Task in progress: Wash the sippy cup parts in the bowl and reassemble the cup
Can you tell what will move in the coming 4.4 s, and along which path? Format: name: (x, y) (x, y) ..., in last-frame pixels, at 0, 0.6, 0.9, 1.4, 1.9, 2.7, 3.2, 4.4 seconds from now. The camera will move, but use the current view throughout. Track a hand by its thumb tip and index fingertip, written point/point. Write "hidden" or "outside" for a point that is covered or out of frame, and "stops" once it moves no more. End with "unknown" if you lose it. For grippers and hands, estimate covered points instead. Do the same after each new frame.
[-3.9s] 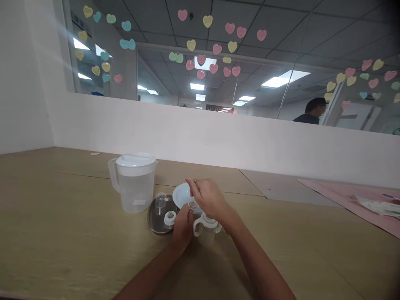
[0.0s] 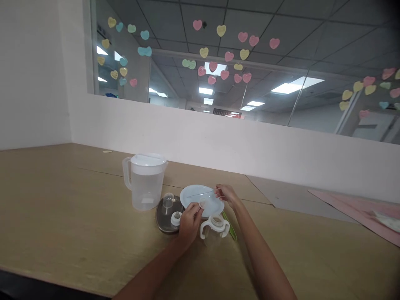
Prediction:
clear straw with round top disc: (202, 205) (203, 199) (209, 204) (203, 196) (208, 192) (213, 208) (211, 213) (211, 213)
white screw collar with spout: (176, 218) (176, 218) (176, 218) (176, 218) (176, 218) hidden hidden (202, 189)
left hand: (202, 209)/(206, 209) (199, 204)/(200, 202) (205, 215)/(211, 211) (213, 225)/(215, 213) (215, 230)/(212, 211) (189, 207)/(190, 198) (179, 209)/(183, 210) (200, 189)/(202, 186)
right hand: (216, 185)/(215, 189) (202, 203)/(201, 203) (212, 207)/(210, 206) (203, 195)/(200, 199) (208, 192)/(207, 196) (218, 216)/(219, 212) (218, 209)/(221, 210) (204, 187)/(201, 184)

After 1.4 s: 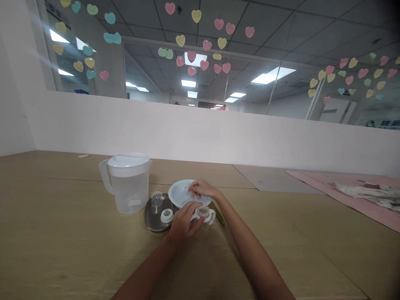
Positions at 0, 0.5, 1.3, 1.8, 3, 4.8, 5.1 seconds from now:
clear straw with round top disc: (191, 192) (194, 187) (200, 202) (199, 207) stops
white screw collar with spout: (167, 216) (167, 216) hidden hidden (189, 185) (188, 190) (183, 189)
left hand: (201, 218)/(203, 206) (204, 222)/(200, 205) (177, 205)/(177, 195) (168, 207)/(172, 208) (186, 185)/(188, 182) (187, 191)/(187, 184) (183, 191)/(184, 182)
right hand: (190, 190)/(189, 195) (194, 187)/(193, 191) (205, 209)/(206, 205) (205, 202)/(208, 203) (190, 182)/(187, 180) (185, 169)/(194, 182) (179, 180)/(190, 191)

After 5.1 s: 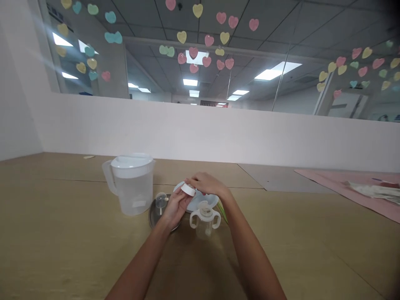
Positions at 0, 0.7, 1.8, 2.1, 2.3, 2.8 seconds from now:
white screw collar with spout: (188, 189) (184, 190) (198, 189) (202, 201) (206, 206) (206, 210)
left hand: (188, 192)/(189, 183) (181, 193)/(183, 182) (210, 220)/(205, 199) (212, 221)/(204, 201) (213, 221)/(201, 194) (213, 220)/(203, 202)
right hand: (184, 181)/(195, 192) (179, 174)/(184, 184) (202, 189)/(203, 185) (205, 199)/(201, 196) (208, 204)/(204, 203) (201, 204)/(201, 205)

